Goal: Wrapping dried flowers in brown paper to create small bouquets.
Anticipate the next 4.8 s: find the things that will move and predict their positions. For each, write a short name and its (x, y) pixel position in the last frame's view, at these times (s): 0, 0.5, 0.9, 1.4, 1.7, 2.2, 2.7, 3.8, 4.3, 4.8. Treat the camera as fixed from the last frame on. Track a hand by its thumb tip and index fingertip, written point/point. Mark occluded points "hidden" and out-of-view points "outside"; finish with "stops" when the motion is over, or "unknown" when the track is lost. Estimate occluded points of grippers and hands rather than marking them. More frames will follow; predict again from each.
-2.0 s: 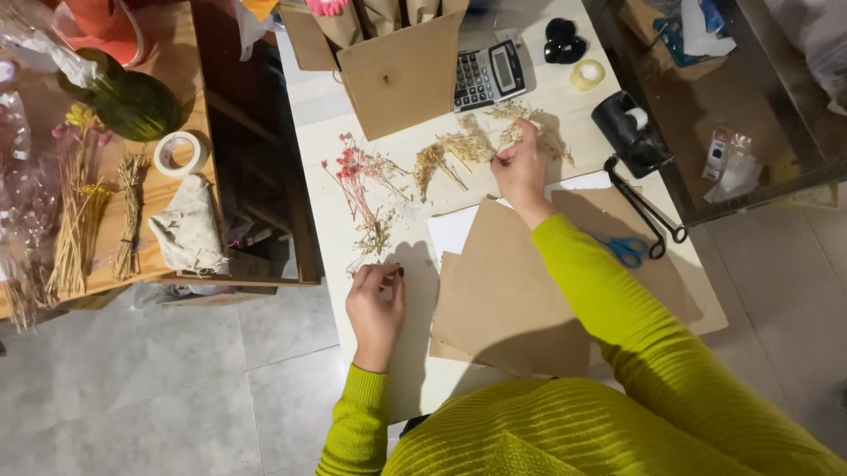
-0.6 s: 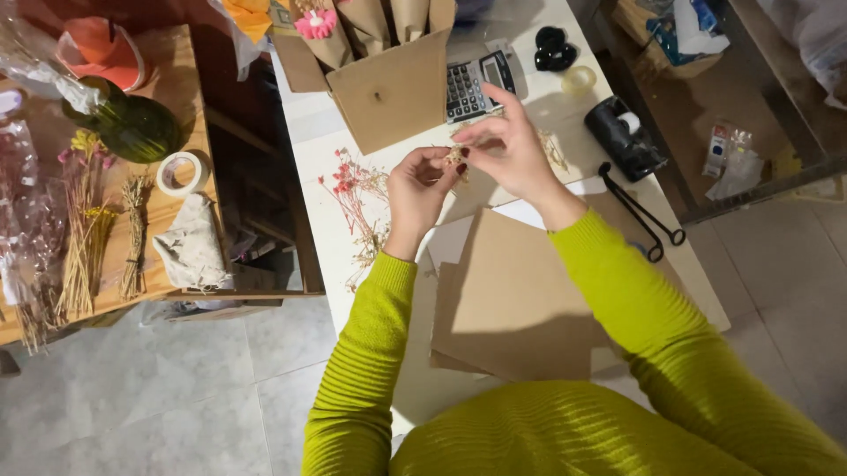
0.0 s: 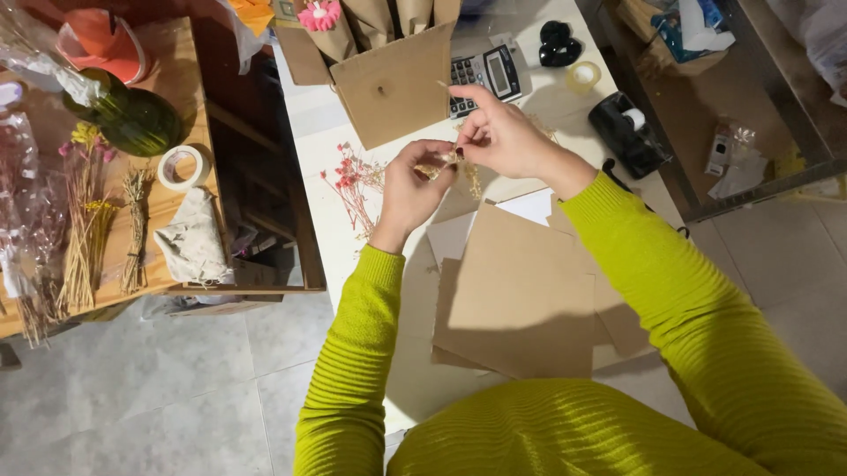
beige dried flower sprig: (437, 164) (439, 168) (438, 168) (463, 192) (478, 205) (502, 228) (508, 244) (507, 247) (506, 251) (508, 239)
left hand: (447, 171)/(448, 150) (454, 171)/(452, 159) (450, 172)/(448, 164) (448, 179)/(449, 172) (425, 186)/(425, 178) (469, 296)/(476, 285) (489, 287)/(495, 276) (480, 283)/(490, 271) (491, 268)/(496, 257) (494, 260)/(500, 248)
right hand: (466, 152)/(452, 90) (468, 168)/(442, 98) (471, 164)/(428, 100) (491, 174)/(455, 105) (496, 165)/(466, 125) (515, 245)/(515, 232) (523, 273)/(525, 249) (527, 272)/(529, 229) (520, 266)/(530, 222) (517, 257)/(540, 216)

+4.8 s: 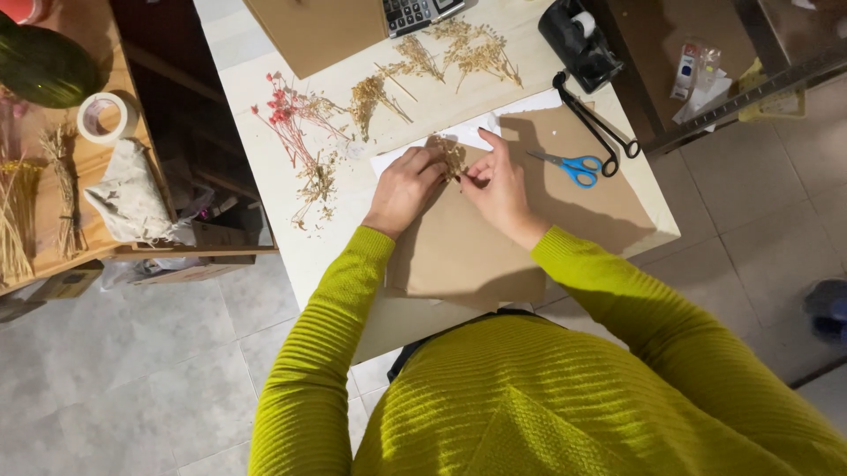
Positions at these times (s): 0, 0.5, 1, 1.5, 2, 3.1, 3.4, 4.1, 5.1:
pink dried flower sprig: (281, 104) (281, 104) (281, 104) (277, 112) (269, 106) (267, 114) (266, 114) (294, 99) (430, 133)
left hand: (436, 181)/(441, 167) (418, 182)/(419, 169) (270, 156)/(273, 147) (273, 135)/(267, 138) (272, 122)/(261, 114) (274, 126)/(274, 118) (276, 125)/(267, 112) (310, 132)/(307, 116) (401, 185)/(400, 180)
right hand: (463, 178)/(482, 131) (484, 180)/(502, 135) (532, 159)/(542, 142) (512, 174)/(519, 152) (386, 164)/(382, 124) (291, 136)/(278, 84) (289, 133)/(285, 81) (331, 93)/(326, 42) (436, 141)/(430, 97)

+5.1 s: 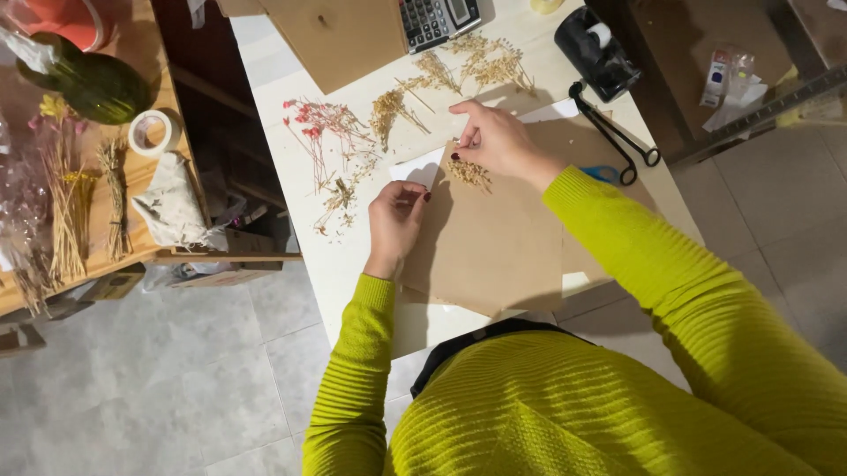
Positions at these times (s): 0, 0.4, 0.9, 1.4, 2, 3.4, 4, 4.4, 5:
pink dried flower sprig: (453, 147) (460, 159) (462, 156) (463, 160) (463, 163) (471, 155) stops
small strip of clear tape: hidden hidden hidden hidden hidden (506, 173) (490, 204) (485, 208) (477, 187)
left hand: (425, 197)/(424, 192) (446, 191)/(435, 175) (453, 175)/(447, 160) (450, 179)/(441, 163) (447, 187)/(437, 169) (469, 199)/(477, 191) (467, 221)/(468, 214) (463, 218)/(464, 212) (465, 200)/(464, 195)
right hand: (458, 155)/(452, 113) (480, 166)/(484, 129) (469, 183)/(488, 129) (464, 185)/(483, 135) (466, 184)/(485, 136) (528, 188)/(499, 186) (505, 217)/(513, 164) (505, 210)/(505, 204) (500, 189)/(496, 187)

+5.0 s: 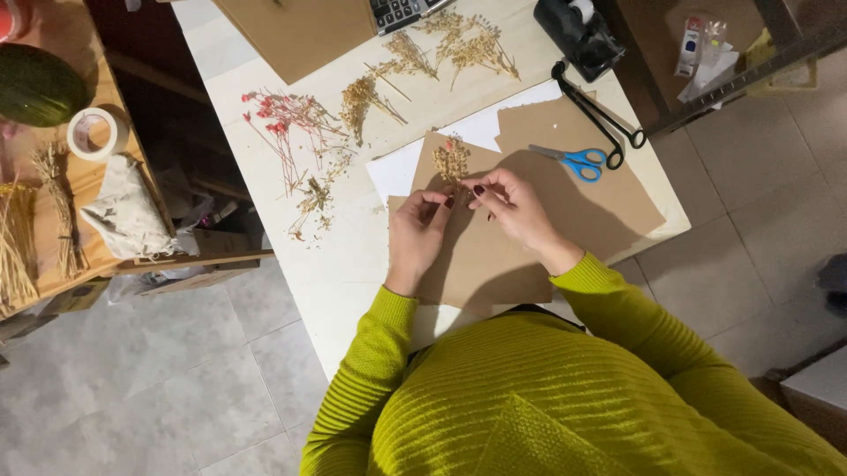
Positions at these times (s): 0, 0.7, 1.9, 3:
left hand: (445, 205)/(444, 199) (438, 185)/(428, 189) (437, 187)/(423, 194) (420, 197)/(415, 195)
right hand: (481, 190)/(477, 188) (471, 177)/(477, 176) (463, 183)/(474, 184) (477, 179)/(488, 174)

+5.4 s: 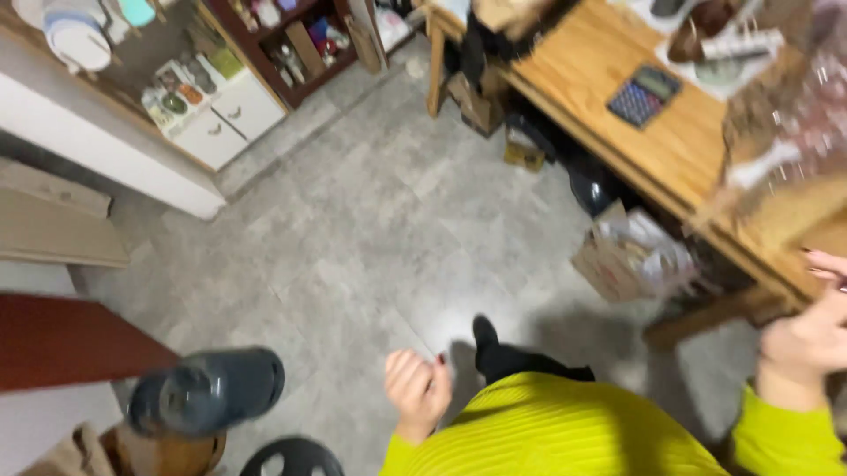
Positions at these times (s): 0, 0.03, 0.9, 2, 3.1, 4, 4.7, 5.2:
white and pink flower on a stick: hidden hidden (562, 51) (461, 120) (327, 271) (562, 279) (771, 197) outside
left hand: (440, 359)/(432, 383) (426, 353)/(418, 377) (340, 195)/(322, 214) (384, 146)/(389, 137) (336, 283)/(341, 278) (516, 309)/(534, 309) (701, 276)/(725, 264) outside
right hand: (835, 288)/outside (835, 288)/outside (533, 174)/(538, 169) (438, 159)/(441, 164) (348, 295)/(354, 292) (508, 336)/(518, 329) outside outside

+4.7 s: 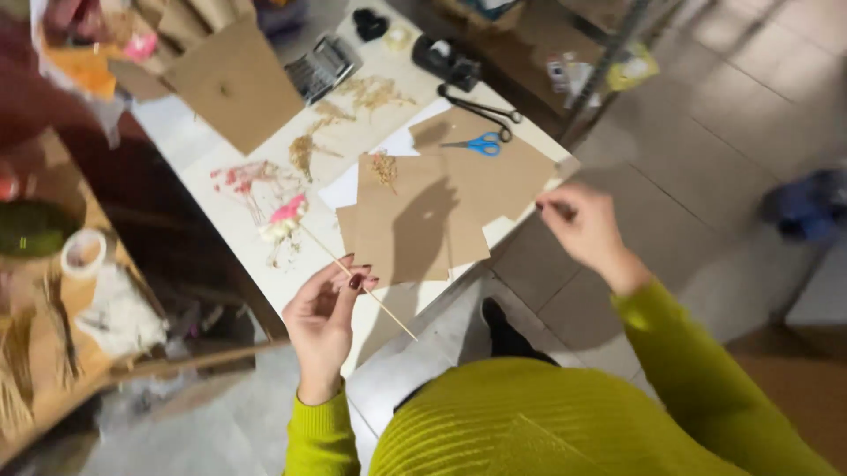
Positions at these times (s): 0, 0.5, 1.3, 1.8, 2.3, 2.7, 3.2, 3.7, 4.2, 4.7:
white and pink flower on a stick: (286, 219) (452, 72) outside outside outside outside (478, 8) (471, 5) outside (414, 15)
black long-handled trimmer scissors: (480, 111) (585, 81) (577, 65) (553, 85) (548, 73) (552, 74) (555, 85) (556, 29) (577, 3) hidden
short wooden stick offcut: hidden hidden hidden hidden hidden hidden hidden hidden (535, 96) (471, 23)
left hand: (355, 283)/(351, 260) (478, 151)/(471, 128) (513, 110)/(500, 38) (516, 114)/(505, 43) (523, 126)/(519, 52) (524, 127)/(520, 54) (519, 132)/(509, 71) (510, 124)/(490, 67) (517, 91)/(491, 38) (487, 97)/(454, 62)
right hand: (546, 205)/(540, 197) (612, 109)/(613, 92) (615, 51)/(591, 55) (598, 60)/(569, 70) (598, 35)/(555, 51) (595, 40)/(569, 51) (598, 46)/(592, 50) (589, 41)/(584, 35) (565, 87)/(547, 83) (485, 39)/(484, 41)

